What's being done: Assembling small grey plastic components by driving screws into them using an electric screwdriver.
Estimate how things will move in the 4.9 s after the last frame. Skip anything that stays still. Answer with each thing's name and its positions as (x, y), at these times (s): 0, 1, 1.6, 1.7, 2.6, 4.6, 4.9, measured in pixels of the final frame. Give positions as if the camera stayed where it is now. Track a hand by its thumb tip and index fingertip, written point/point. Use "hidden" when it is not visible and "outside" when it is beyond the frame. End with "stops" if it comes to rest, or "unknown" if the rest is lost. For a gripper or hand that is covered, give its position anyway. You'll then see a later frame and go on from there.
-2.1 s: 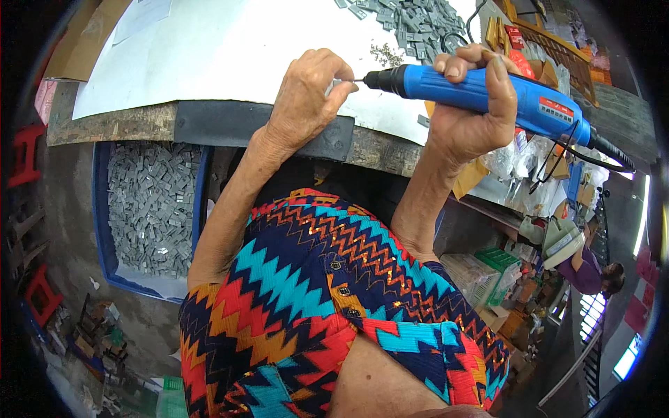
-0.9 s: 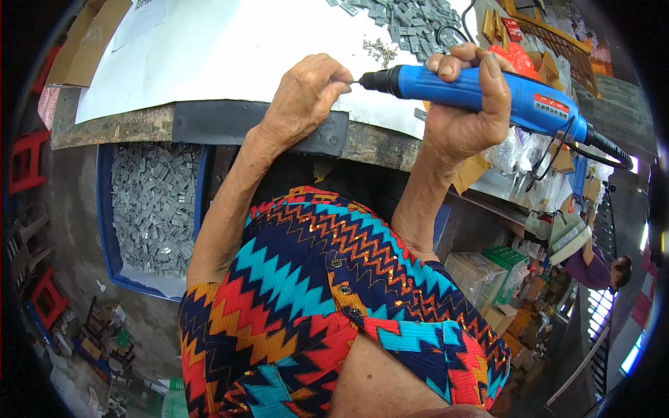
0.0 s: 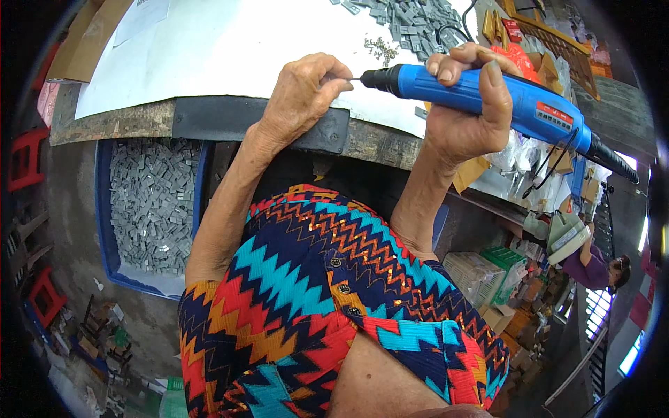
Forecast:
blue electric screwdriver: (473, 91) (479, 96) (474, 97) (472, 98) (472, 104) (474, 60) (470, 57)
left hand: (346, 86)/(343, 78) (352, 86)/(342, 79) (349, 86)/(341, 80) (348, 87)/(341, 80) (348, 86)/(345, 79) (334, 78)/(337, 72) (334, 79)/(336, 73)
right hand: (494, 79)/(489, 50) (506, 83)/(496, 57) (497, 75)/(488, 58) (493, 75)/(486, 59) (490, 83)/(489, 60) (439, 34)/(440, 18) (432, 29)/(434, 15)

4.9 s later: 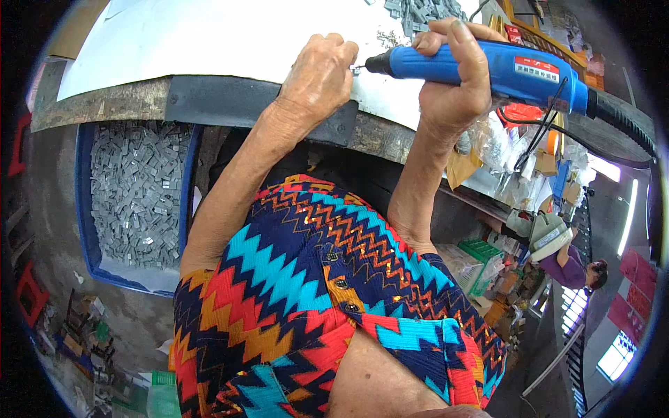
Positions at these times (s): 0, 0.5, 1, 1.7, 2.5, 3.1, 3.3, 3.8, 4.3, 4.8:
blue electric screwdriver: (495, 70) (495, 69) (485, 63) (480, 60) (515, 120) (498, 83) (500, 86) (505, 104) (504, 111) (499, 108)
small grey plastic component: (355, 71) (355, 71) (356, 72) (356, 72) (352, 70) (138, 135) hidden hidden hidden hidden
right hand: (465, 37)/(466, 23) (460, 33)/(466, 22) (446, 26)/(457, 13) (427, 21)/(435, 16) (490, 90)/(501, 76) (472, 48)/(475, 35) (476, 53)/(479, 38) (532, 97)/(528, 75) (529, 102)/(527, 82) (523, 102)/(519, 78)

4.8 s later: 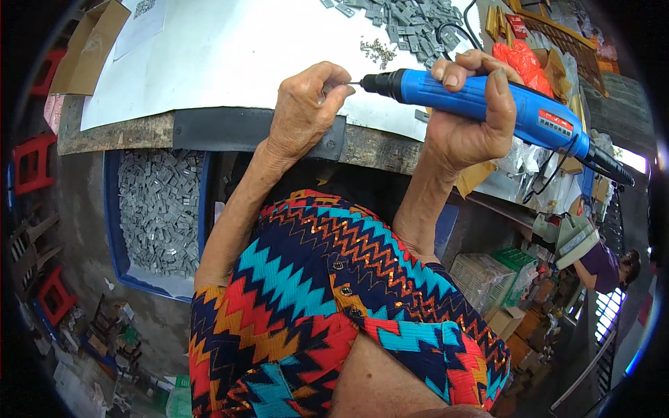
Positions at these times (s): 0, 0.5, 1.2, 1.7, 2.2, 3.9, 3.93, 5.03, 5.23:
blue electric screwdriver: (478, 99) (474, 99) (481, 105) (482, 107) (483, 109) (515, 113) (515, 112) (499, 82) (486, 65)
left hand: (349, 90)/(346, 82) (348, 91)/(346, 83) (353, 92)/(350, 78) (350, 92)/(348, 90) (351, 95)/(353, 88) (311, 13)/(326, 7) (310, 14)/(324, 8) (324, 80)/(330, 62) (326, 80)/(330, 63)

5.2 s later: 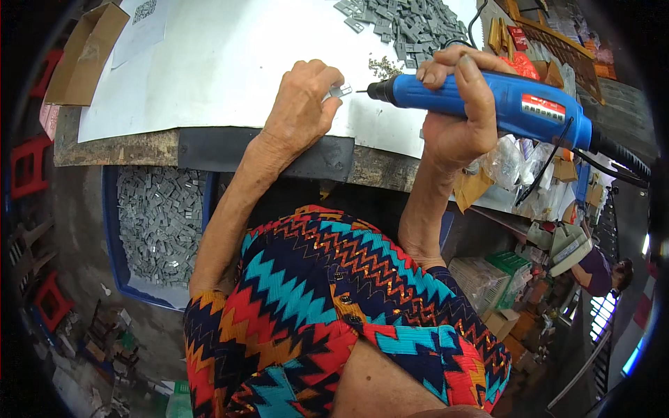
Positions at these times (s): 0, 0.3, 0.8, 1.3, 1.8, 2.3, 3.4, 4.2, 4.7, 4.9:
blue electric screwdriver: (500, 102) (485, 82) (470, 67) (460, 60) (446, 52) (460, 90) (505, 116) (509, 120) (489, 124) (486, 123)
small grey plastic component: (340, 92) (346, 94) (347, 94) (347, 94) (347, 95) (347, 96) (293, 112) hidden hidden hidden
left hand: (333, 98)/(338, 81) (336, 96)/(337, 86) (334, 94)/(339, 86) (336, 92)/(338, 84) (335, 91)/(336, 85) (344, 95)/(339, 88) (289, 121)/(292, 105) (248, 134)/(250, 119) (368, 95)/(362, 82) (366, 95)/(361, 85)
right hand: (465, 67)/(469, 51) (443, 49)/(441, 33) (425, 41)/(425, 25) (403, 37)/(402, 24) (370, 37)/(385, 29) (387, 77)/(399, 48) (475, 82)/(484, 67) (489, 96)/(490, 72) (503, 107)/(508, 88) (500, 107)/(506, 88)

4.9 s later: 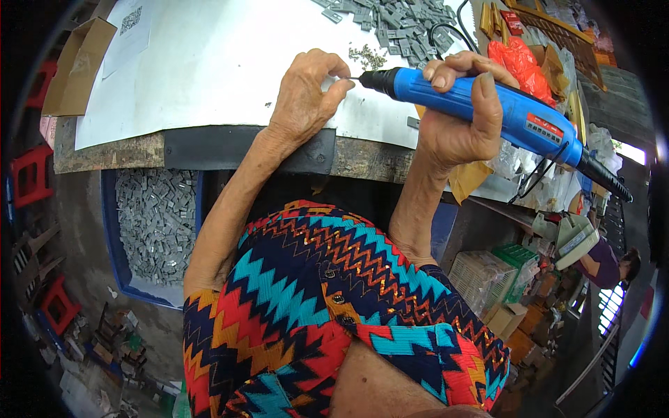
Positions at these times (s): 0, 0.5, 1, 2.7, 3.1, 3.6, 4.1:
blue electric screwdriver: (469, 101) (467, 102) (467, 101) hidden (514, 129) (510, 109) (457, 63)
small grey plastic component: hidden hidden hidden hidden hidden (311, 79) (317, 92)
left hand: (347, 84)/(341, 75) (346, 87)/(342, 79) (346, 88)/(343, 82) (314, 29)/(335, 20) (316, 28)/(329, 19) (304, 81)/(307, 73) (309, 92)/(308, 85)

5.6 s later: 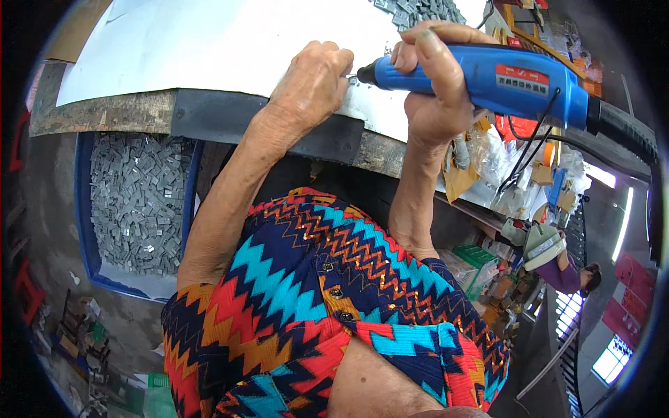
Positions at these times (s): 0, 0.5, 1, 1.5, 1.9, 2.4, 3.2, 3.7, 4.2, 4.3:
blue electric screwdriver: (481, 79) (479, 72) (475, 67) (493, 99) (519, 144) (504, 136) (497, 132) (509, 148) hidden hidden
left hand: (340, 77)/(340, 70) (341, 79)/(340, 71) (341, 79)/(338, 71) (341, 78)/(339, 71) (339, 79)/(337, 72) (338, 82)/(339, 68) (123, 171)/(118, 167) (340, 110)/(361, 84) (359, 110)/(360, 100) (358, 109)/(357, 101)
right hand: (431, 48)/(436, 31) (425, 47)/(426, 28) (409, 47)/(414, 30) (419, 71)/(437, 50) (493, 111)/(513, 93) (470, 105)/(485, 86) (465, 102)/(477, 81) (532, 152)/(532, 120) unknown

